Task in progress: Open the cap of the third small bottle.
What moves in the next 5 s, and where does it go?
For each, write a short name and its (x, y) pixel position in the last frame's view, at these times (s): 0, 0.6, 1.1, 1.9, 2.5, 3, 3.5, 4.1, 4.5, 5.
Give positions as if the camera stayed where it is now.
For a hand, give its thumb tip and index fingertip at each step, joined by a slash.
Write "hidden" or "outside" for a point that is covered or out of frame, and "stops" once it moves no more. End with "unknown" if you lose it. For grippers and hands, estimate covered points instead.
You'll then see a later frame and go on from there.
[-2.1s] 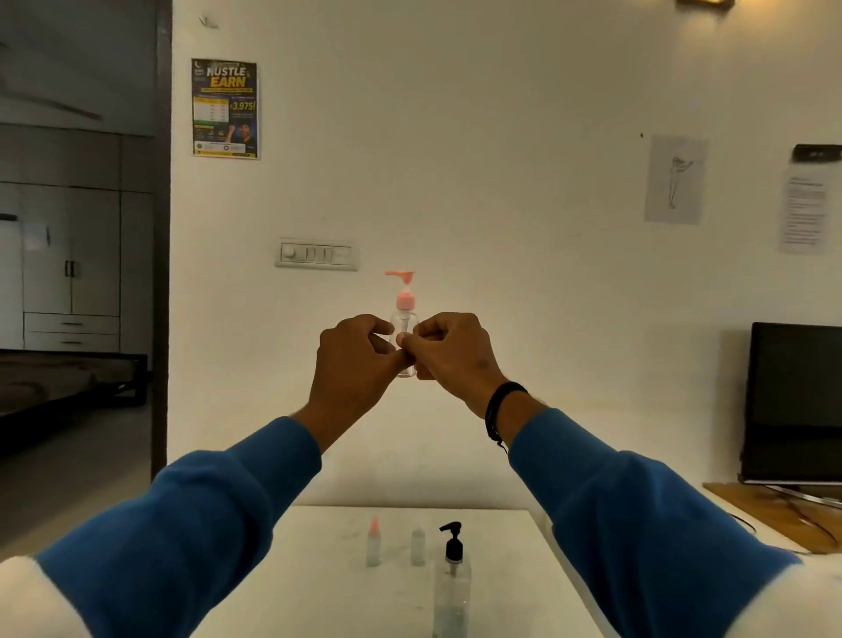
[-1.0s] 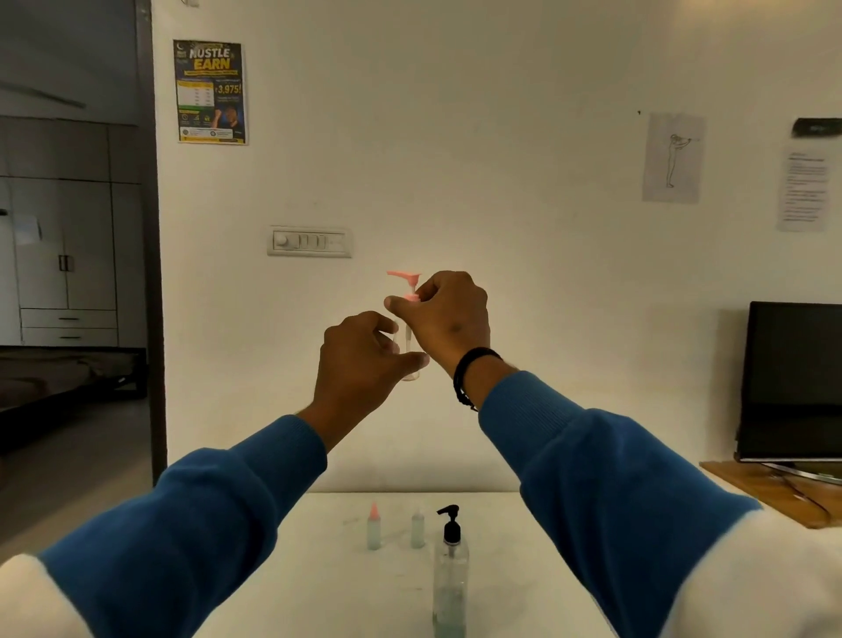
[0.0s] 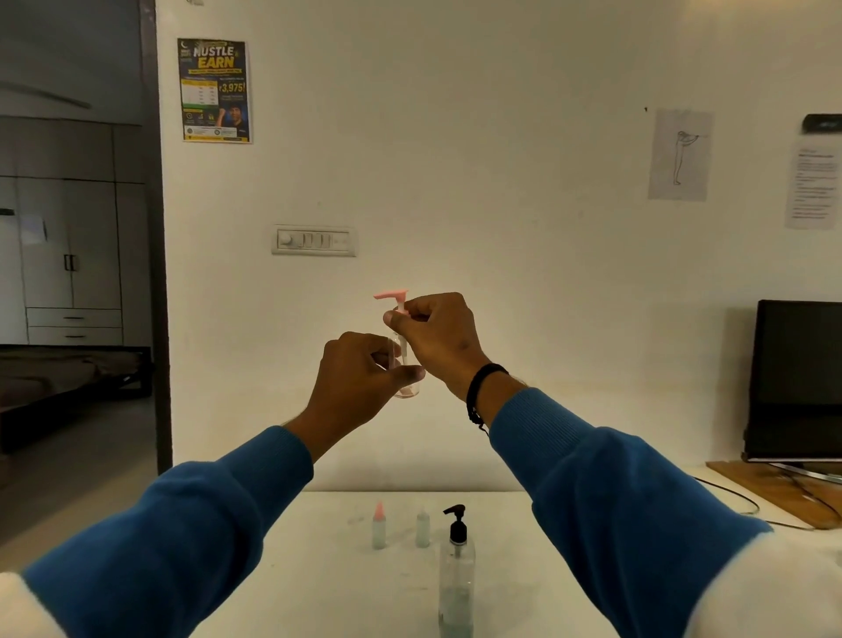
left hand: (423, 364)/(398, 371) (403, 356)/(401, 357) (408, 357)/(406, 359) (406, 360)/(404, 368) (409, 355)/(405, 353) (406, 359)/(405, 355) (408, 358)/(407, 353) (408, 359)/(405, 361) stops
right hand: (388, 312)/(393, 325) (394, 302)/(401, 304) (396, 302)/(414, 300) (403, 303)/(404, 309) (400, 305)/(417, 305) (411, 305)/(408, 307) (417, 308)/(407, 309) (417, 305)/(408, 300) (419, 309)/(406, 307) (409, 306)/(408, 305)

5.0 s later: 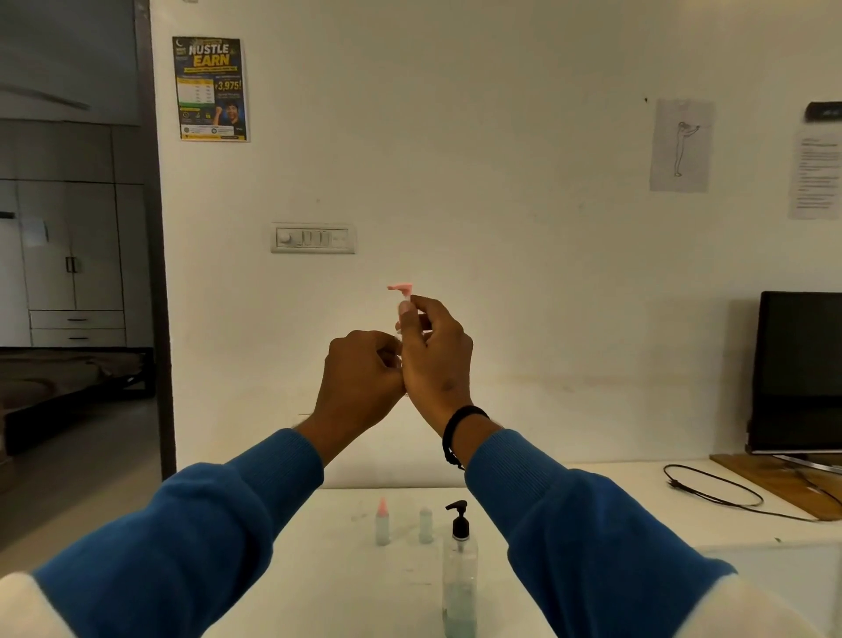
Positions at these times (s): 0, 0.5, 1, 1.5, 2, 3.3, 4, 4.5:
pink pump cap with dip tube: (407, 303) (406, 311) (405, 313) (405, 313) (406, 315) (405, 310) (410, 240) (437, 229)
left hand: (410, 353)/(404, 356) (409, 350)/(404, 360) (407, 354)/(401, 364) (405, 356)/(402, 356) (403, 362)/(403, 364) (407, 367)/(401, 364) (435, 368)/(405, 370) (427, 375)/(401, 371)
right hand: (407, 301)/(407, 300) (392, 307)/(413, 298) (390, 313)/(412, 305) (398, 313)/(408, 312) (395, 317)/(406, 313) (400, 305)/(397, 315) (399, 237)/(404, 247) (427, 233)/(435, 228)

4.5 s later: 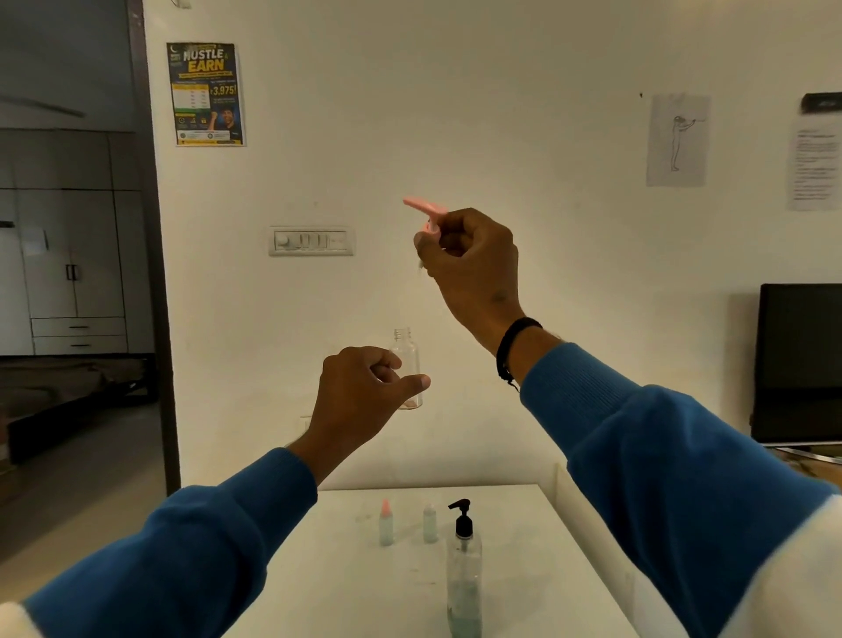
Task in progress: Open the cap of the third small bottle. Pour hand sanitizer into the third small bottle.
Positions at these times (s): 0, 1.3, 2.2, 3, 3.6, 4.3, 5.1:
small clear plastic bottle: (407, 368) (330, 574) (336, 601) (371, 457) (436, 479) (433, 524) (433, 522)
pink pump cap with dip tube: (432, 228) (370, 576) (347, 620) (356, 609) stops
left hand: (426, 374)/(401, 371) (338, 592)/(329, 568) (344, 614)/(335, 604) (382, 467)/(373, 458) (446, 484)/(434, 475) (441, 532)/(425, 508) (437, 534)/(419, 515)
right hand: (423, 232)/(431, 227) (377, 585)/(370, 578) (358, 624)/(351, 614) (388, 479)/(383, 466) (478, 484)/(471, 475) (468, 506)/(466, 494) (463, 509)/(464, 501)

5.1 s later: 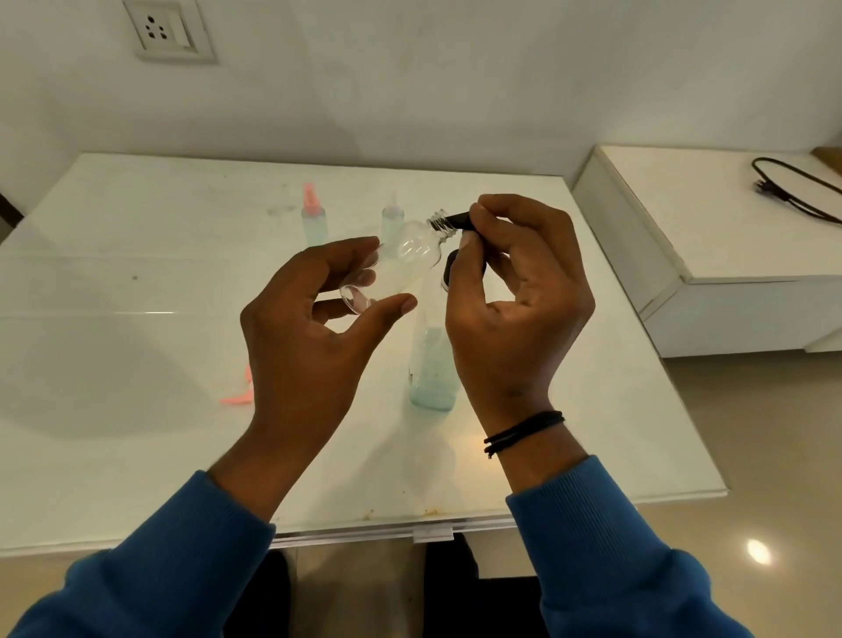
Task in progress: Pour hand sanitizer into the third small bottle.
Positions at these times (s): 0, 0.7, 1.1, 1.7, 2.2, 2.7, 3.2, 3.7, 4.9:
left hand: (406, 291)/(363, 241) (382, 289)/(341, 242) (379, 299)/(347, 249) stops
right hand: (479, 237)/(484, 218) (473, 231)/(469, 220) (474, 214)/(470, 222) (477, 211)/(472, 222) (479, 213)/(468, 233) (481, 217)/(469, 238) (478, 216)/(465, 238) (477, 212)/(466, 228) (482, 212)/(466, 230)

